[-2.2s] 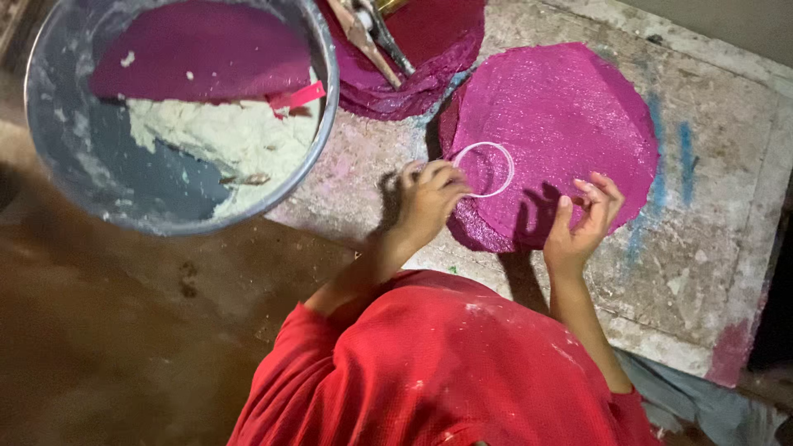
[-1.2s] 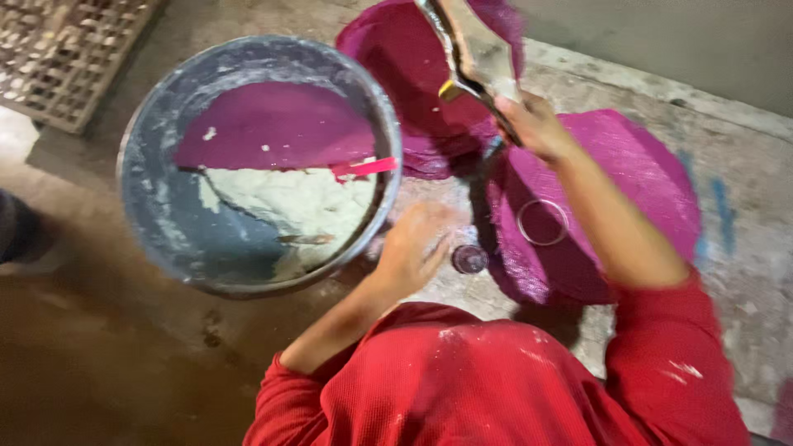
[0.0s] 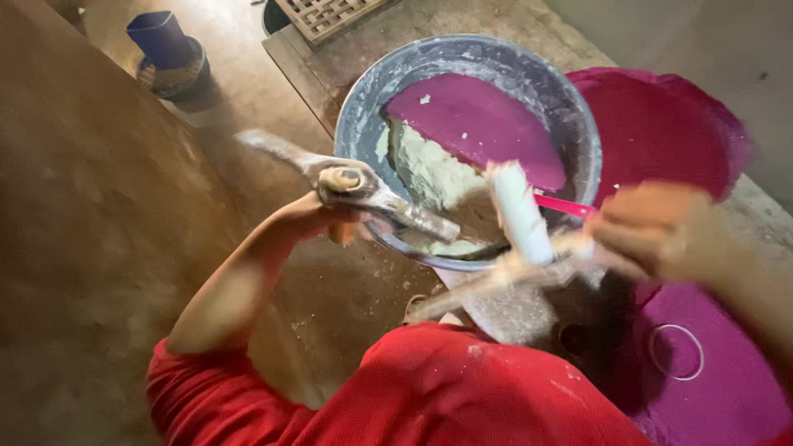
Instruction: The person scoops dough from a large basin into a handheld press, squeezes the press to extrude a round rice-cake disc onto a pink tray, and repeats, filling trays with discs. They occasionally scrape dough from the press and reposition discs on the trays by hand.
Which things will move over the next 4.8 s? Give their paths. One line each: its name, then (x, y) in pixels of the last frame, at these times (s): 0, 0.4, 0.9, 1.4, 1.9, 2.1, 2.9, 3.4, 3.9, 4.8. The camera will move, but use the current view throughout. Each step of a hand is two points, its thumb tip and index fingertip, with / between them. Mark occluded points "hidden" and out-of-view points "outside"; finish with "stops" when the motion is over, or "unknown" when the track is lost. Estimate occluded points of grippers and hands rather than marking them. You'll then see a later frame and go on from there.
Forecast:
press body with brass barrel and handles: (347, 183) (379, 151) (355, 171) (363, 165) (353, 157) (349, 158) (348, 161) (356, 158) (360, 153) (444, 193)
wooden press plunger with white piston: (530, 254) (424, 103) (381, 109) (391, 106) (378, 95) (374, 97) (372, 97) (382, 99) (386, 94) (489, 154)
purple mesh cover sheet: (477, 126) (477, 126) (477, 126) (477, 126) (526, 72) (513, 59) (486, 102) stops
narrow wooden dough scraper: (446, 230) (446, 230) (446, 230) (446, 230) (446, 230) (446, 230) (437, 228) (424, 182) (454, 237) (462, 184)
left hand: (372, 219)/(386, 203) (403, 179)/(407, 156) (386, 173)/(369, 144) (394, 168)/(375, 138) (384, 162)/(370, 137) (379, 162)/(364, 131) (378, 166)/(367, 145) (387, 164)/(373, 140) (389, 161)/(368, 129) (468, 206)/(461, 171)
right hand: (586, 267)/(593, 235) (506, 123)/(496, 112) (445, 131)/(442, 122) (470, 203)/(458, 190) (558, 86)/(553, 57) (544, 93)/(523, 77) (469, 259)/(469, 245) (448, 212)/(451, 212) (486, 247)/(450, 243) (491, 206)/(486, 199)

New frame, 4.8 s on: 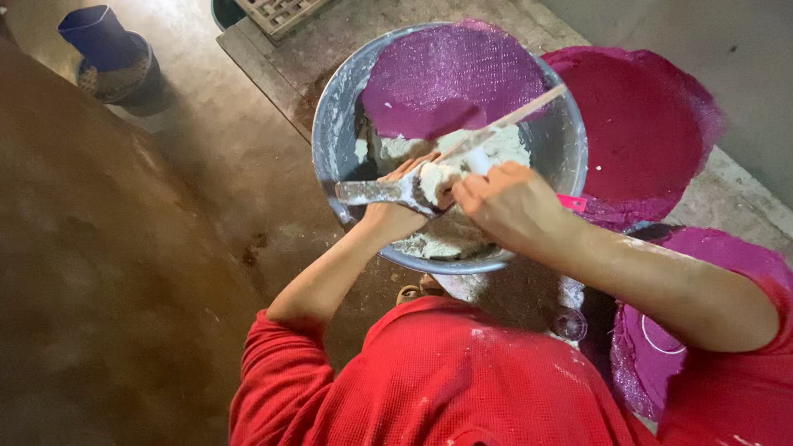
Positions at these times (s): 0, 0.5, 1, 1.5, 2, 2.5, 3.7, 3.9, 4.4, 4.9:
press body with brass barrel and handles: (428, 187) (431, 192) (426, 180) (392, 135) (380, 94) (561, 262) (492, 158) (424, 174) (414, 170) (666, 348)
wooden press plunger with white piston: (471, 144) (480, 141) (475, 135) (423, 72) (393, 35) (728, 284) (484, 193) (452, 163) (439, 149) outside
narrow wooden dough scraper: (451, 185) (449, 193) (450, 188) (434, 200) (423, 209) (414, 217) stops
left hand: (454, 199)/(443, 162) (447, 196)/(441, 149) (444, 192)/(442, 154) (406, 145)/(387, 96) (369, 79)/(375, 64) (574, 307)/(597, 278) (454, 106)/(457, 92) (400, 83)/(405, 87) (408, 68)/(409, 74) (699, 232)/(775, 239)
right hand: (478, 199)/(473, 192) (481, 202)/(471, 195) (496, 194)/(485, 189) (468, 210)/(463, 182) (465, 213)/(456, 184) (787, 304)/(726, 207) (500, 269)/(524, 190) (478, 239)/(483, 191) (458, 211)/(450, 202) (787, 441)/(698, 401)

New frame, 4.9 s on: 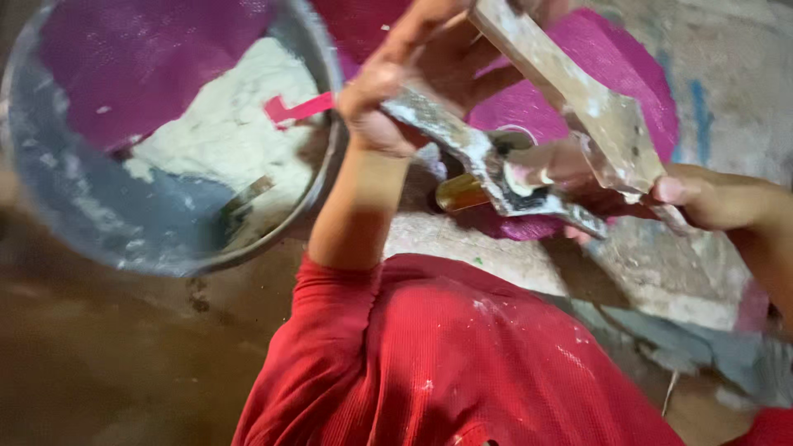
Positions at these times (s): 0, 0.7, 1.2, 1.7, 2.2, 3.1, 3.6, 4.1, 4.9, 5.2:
white plastic ring mold: (511, 144) (511, 144) (511, 144) (511, 144) (511, 144) (502, 168) (504, 159) (504, 161) (502, 117) (502, 117)
press body with brass barrel and handles: (506, 177) (521, 160) (533, 162) (504, 157) (526, 154) (680, 195) (679, 199) (685, 199) (532, 152) (518, 114)
wooden press plunger with white piston: (610, 130) (558, 138) (566, 143) (537, 141) (556, 132) (731, 244) (722, 250) (717, 252) (577, 135) (548, 87)
left hand: (409, 63)/(475, 23) (449, 54)/(464, 55) (466, 60)/(485, 67) (445, 48)/(461, 58) (461, 41)/(480, 51) (522, 175)/(519, 165) (488, 156)/(490, 157) (489, 203)/(496, 128) (481, 50)/(511, 52) (429, 4)/(464, 21)
right hand: (649, 184)/(587, 189) (603, 167)/(580, 209) (600, 172)/(605, 227) (570, 167)/(561, 217) (588, 158)/(585, 204) (742, 250)/(683, 201) (735, 284)/(659, 222) (737, 284)/(653, 229) (616, 170)/(566, 198) (580, 101)/(580, 156)

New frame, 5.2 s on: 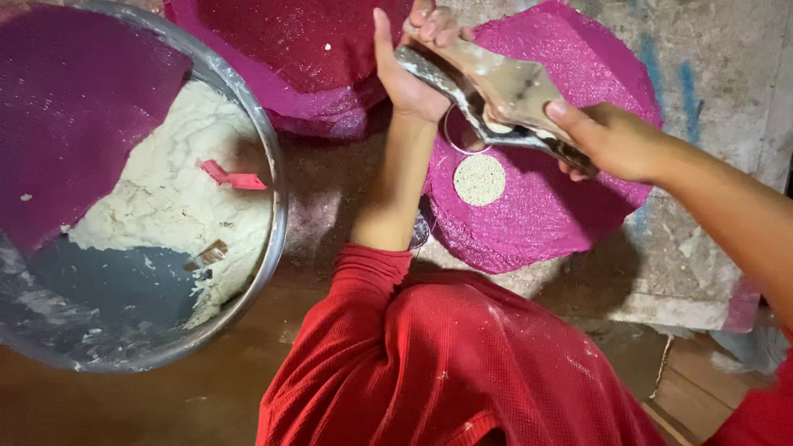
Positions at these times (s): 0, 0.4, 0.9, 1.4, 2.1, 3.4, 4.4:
white plastic ring mold: (470, 129) (470, 129) (470, 129) (470, 129) (467, 122) hidden (510, 57)
press body with brass barrel and handles: (488, 124) (486, 127) (470, 120) (490, 108) (612, 101) (134, 260) (132, 263)
wooden press plunger with white piston: (518, 92) (509, 100) (489, 91) (507, 79) (660, 96) (362, 246) (77, 204)
narrow wooden dough scraper: (206, 256) (206, 256) (206, 256) (206, 256) (206, 256) hidden (273, 185)
left hand: (374, 9)/(416, 28) (385, 31)/(417, 51) (367, 5)/(400, 32) (386, 1)/(419, 18) (481, 149)/(450, 82) (192, 282)/(219, 256) (167, 242)/(107, 238)
right hand: (554, 105)/(560, 157) (546, 112)/(561, 155) (524, 113)/(530, 144) (544, 95)/(557, 133) (670, 156)/(615, 161) (397, 210)/(382, 189) (315, 181)/(293, 175)

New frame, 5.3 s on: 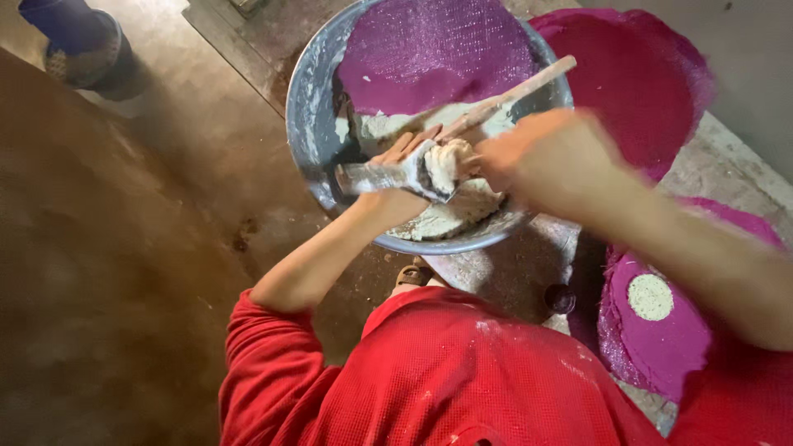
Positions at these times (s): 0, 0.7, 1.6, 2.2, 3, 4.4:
press body with brass barrel and handles: (431, 171) (425, 178) (408, 160) (372, 134) (413, 148) (732, 347)
wooden press plunger with white piston: (481, 114) (493, 138) (474, 104) (395, 51) (487, 75) (784, 439)
narrow wooden dough scraper: (471, 161) (460, 171) (445, 161) hidden hidden (415, 188)
round pink mesh tray: (694, 300) (694, 300) (694, 300) (694, 300) (694, 300) (677, 298)
left hand: (440, 181)/(443, 141) (448, 193)/(447, 169) (437, 173)/(436, 133) (396, 134)/(362, 79) (439, 183)/(451, 166) (646, 217)/(658, 197)
right hand: (511, 168)/(515, 164) (480, 188)/(473, 182) (500, 172)/(495, 162) (450, 186)/(442, 149) (501, 154)/(503, 99) outside/(690, 376)

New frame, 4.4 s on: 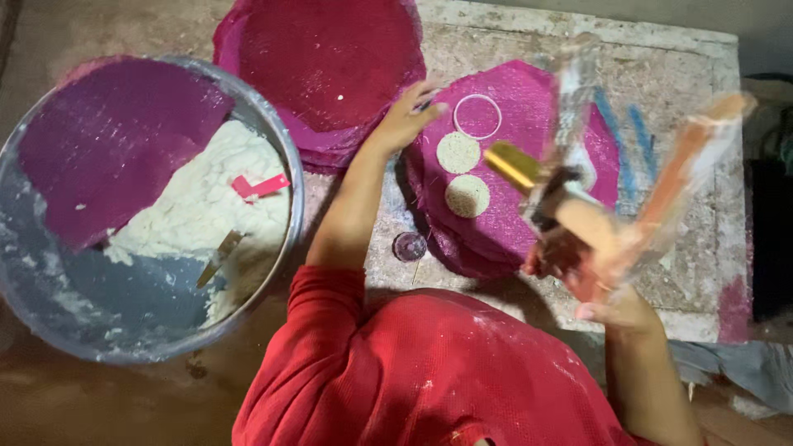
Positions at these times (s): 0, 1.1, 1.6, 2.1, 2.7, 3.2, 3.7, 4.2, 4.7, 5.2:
white plastic ring mold: (477, 116) (455, 187) (455, 184) (457, 186) (457, 186) (457, 186) (457, 186) (457, 186) (456, 189) (474, 149)
press body with brass barrel and handles: (553, 188) (610, 208) (597, 206) (495, 216) (460, 180) (478, 177) (469, 186) (472, 171) (566, 164) (620, 189)
wooden press plunger with white piston: (626, 235) (678, 278) (662, 265) (557, 196) (494, 161) (511, 163) (501, 169) (500, 158) (621, 186) (672, 211)
left hand: (450, 118)/(450, 92) (439, 214)/(442, 209) (445, 211)/(450, 199) (437, 134)/(463, 101) (375, 96)/(399, 93) (420, 87)/(431, 91) (412, 94)/(426, 98) (409, 77)/(429, 83) (451, 226)/(467, 156) (468, 181)/(484, 113)
right hand: (572, 316)/(545, 233) (584, 325)/(591, 257) (575, 313)/(574, 254) (594, 231)/(555, 246) (524, 181)/(521, 220) (536, 186)/(549, 226) (528, 188)/(536, 241) (527, 183)/(533, 212) (617, 219)/(586, 224) (661, 260)/(613, 234)

